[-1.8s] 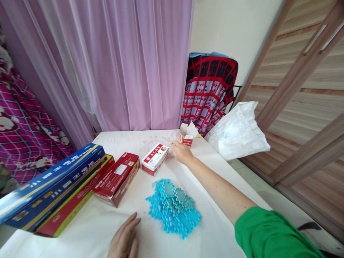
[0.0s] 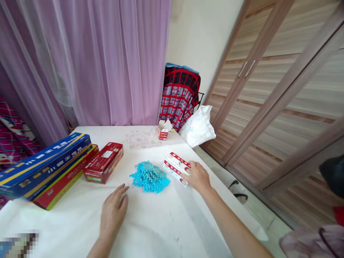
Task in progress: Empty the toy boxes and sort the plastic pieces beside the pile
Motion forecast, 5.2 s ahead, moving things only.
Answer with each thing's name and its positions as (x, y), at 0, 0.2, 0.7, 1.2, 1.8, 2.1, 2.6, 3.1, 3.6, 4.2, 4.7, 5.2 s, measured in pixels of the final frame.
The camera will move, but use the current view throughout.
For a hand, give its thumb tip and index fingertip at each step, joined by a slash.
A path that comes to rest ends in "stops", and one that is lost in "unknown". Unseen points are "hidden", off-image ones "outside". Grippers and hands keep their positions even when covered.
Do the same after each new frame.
white box with red stripes: (178, 168) (181, 181) (174, 182) (171, 186) (173, 187) (174, 185) (177, 185) (177, 186) (175, 187) (176, 187) (179, 187) (181, 191)
left hand: (125, 196)/(127, 188) (125, 197)/(128, 189) (155, 203)/(160, 193) (172, 202)/(161, 179) (173, 200)/(164, 181) (173, 200)/(163, 180) (165, 189)/(164, 183) (165, 190)/(167, 187) (167, 188)/(168, 187) (166, 195)/(167, 191) (164, 191)/(161, 194) (171, 197)/(172, 199)
right hand: (182, 174)/(187, 165) (186, 190)/(190, 183) (184, 191)/(178, 189) (180, 190)/(167, 174) (182, 190)/(170, 176) (180, 188)/(171, 173) (179, 170)/(168, 170) (183, 163)/(173, 159) (180, 163)/(172, 158) (177, 161)/(171, 159) (178, 164)/(176, 165) (180, 170)/(178, 169)

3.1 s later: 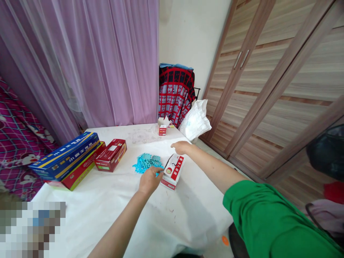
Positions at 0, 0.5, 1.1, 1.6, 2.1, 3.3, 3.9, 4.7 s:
white box with red stripes: (173, 171) (171, 172) (172, 171) (174, 171) (176, 175) (176, 179) (167, 168) (171, 161)
left hand: (161, 173)/(164, 171) (163, 172)/(164, 171) (162, 176)/(163, 174) (160, 173)/(158, 176) (165, 177)/(167, 179) (168, 182)/(168, 171) (163, 181)/(158, 170) (163, 168)/(163, 161)
right hand: (177, 152)/(170, 149) (175, 152)/(169, 148) (172, 151)/(167, 149) (174, 153)/(172, 154) (175, 158)/(174, 158) unknown

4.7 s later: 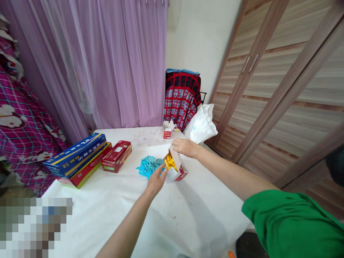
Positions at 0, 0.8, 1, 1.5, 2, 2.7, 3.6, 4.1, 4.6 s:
white box with red stripes: (175, 165) (166, 165) (167, 165) (162, 166) (150, 170) (150, 168) (158, 152) (172, 144) (175, 150)
bunch of yellow plastic pieces: (170, 162) (159, 171) (159, 171) hidden hidden hidden (151, 177) (157, 185) (154, 173)
left hand: (167, 172)/(167, 165) (153, 158)/(156, 160) (160, 158)/(155, 158) (146, 168)/(144, 163) (132, 178)/(129, 176) (141, 174)/(139, 176) (150, 154)/(146, 156) (164, 150)/(160, 153) (160, 205)/(162, 182)
right hand: (175, 149)/(176, 151) (187, 176)/(186, 174) (182, 176)/(181, 174) (175, 183)/(180, 177) (169, 188)/(177, 178) (159, 188)/(161, 173) (166, 171)/(171, 157) (171, 159)/(186, 150) (187, 156)/(184, 159)

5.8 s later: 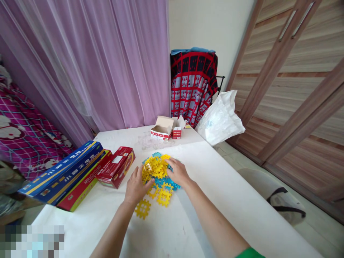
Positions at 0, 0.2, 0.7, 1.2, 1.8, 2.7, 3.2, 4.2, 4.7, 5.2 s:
dark red box: (116, 166) (116, 166) (116, 166) (119, 167) (132, 186) (135, 187) (134, 185) (135, 185) (137, 188) (136, 185)
bunch of yellow plastic pieces: (155, 176) (156, 175) (161, 193) (160, 209) stops
bunch of blue plastic pieces: (166, 181) (168, 181) (178, 180) (174, 192) stops
left hand: (150, 178)/(141, 165) (158, 176)/(149, 164) (140, 186)/(134, 169) (116, 176)/(103, 166) (116, 204)/(112, 177) (109, 209)/(112, 197) (113, 203)/(110, 192) (125, 197)/(113, 175) (123, 195)/(115, 177) (123, 195)/(114, 176)
right hand: (166, 171)/(163, 160) (160, 169)/(162, 158) (177, 172)/(173, 164) (180, 167)/(176, 164) (172, 171)/(167, 168) (153, 175)/(152, 173) (154, 183)/(143, 172) (153, 189)/(141, 177) (152, 186)/(143, 182) (150, 174)/(143, 175)

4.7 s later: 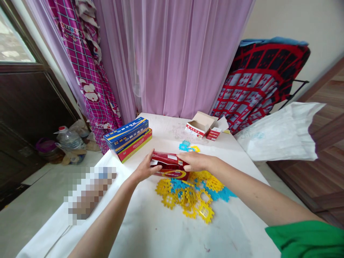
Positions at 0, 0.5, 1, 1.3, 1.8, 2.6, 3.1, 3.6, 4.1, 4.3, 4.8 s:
dark red box: (170, 166) (171, 163) (170, 165) (172, 166) (168, 163) (170, 170) (171, 171) (171, 171) (169, 173) (169, 174) (179, 147)
bunch of red plastic pieces: hidden (170, 164) (171, 164) (171, 164) (171, 164) (170, 168) (171, 168) (171, 170) (170, 171) (169, 172) (179, 159)
left hand: (161, 165)/(155, 150) (161, 165)/(155, 149) (149, 155)/(147, 147) (153, 153)/(154, 147) (157, 134)/(155, 138) (160, 164)/(156, 157) (153, 159)/(156, 152) (155, 167)/(153, 159) (154, 163)/(150, 163) (151, 166)/(149, 164) (159, 154)/(158, 139)
right hand: (185, 169)/(177, 163) (186, 159)/(178, 157) (198, 169)/(194, 155) (194, 162)/(191, 154) (190, 142)/(188, 141) (185, 164)/(184, 156) (186, 169)/(186, 166) (193, 162)/(189, 157) (188, 163)/(189, 166) (188, 164)/(189, 169) (200, 157)/(196, 151)

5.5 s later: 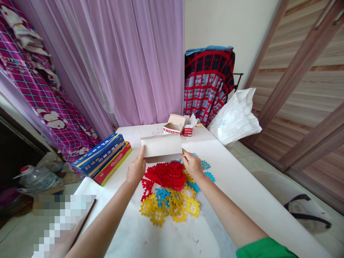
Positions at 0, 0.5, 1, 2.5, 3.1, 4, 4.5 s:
dark red box: (162, 148) (156, 150) (148, 129) (152, 130) stops
long blue box: (99, 154) (99, 154) (99, 154) hidden (159, 172) (161, 177) (162, 175)
left hand: (144, 160)/(142, 147) (136, 156)/(138, 148) (139, 134)/(137, 134) unknown
right hand: (183, 156)/(180, 149) (178, 148)/(175, 145) (199, 156)/(195, 156) (191, 166)/(189, 165) (178, 168)/(170, 159) (175, 172)/(168, 165) (176, 175)/(169, 165)

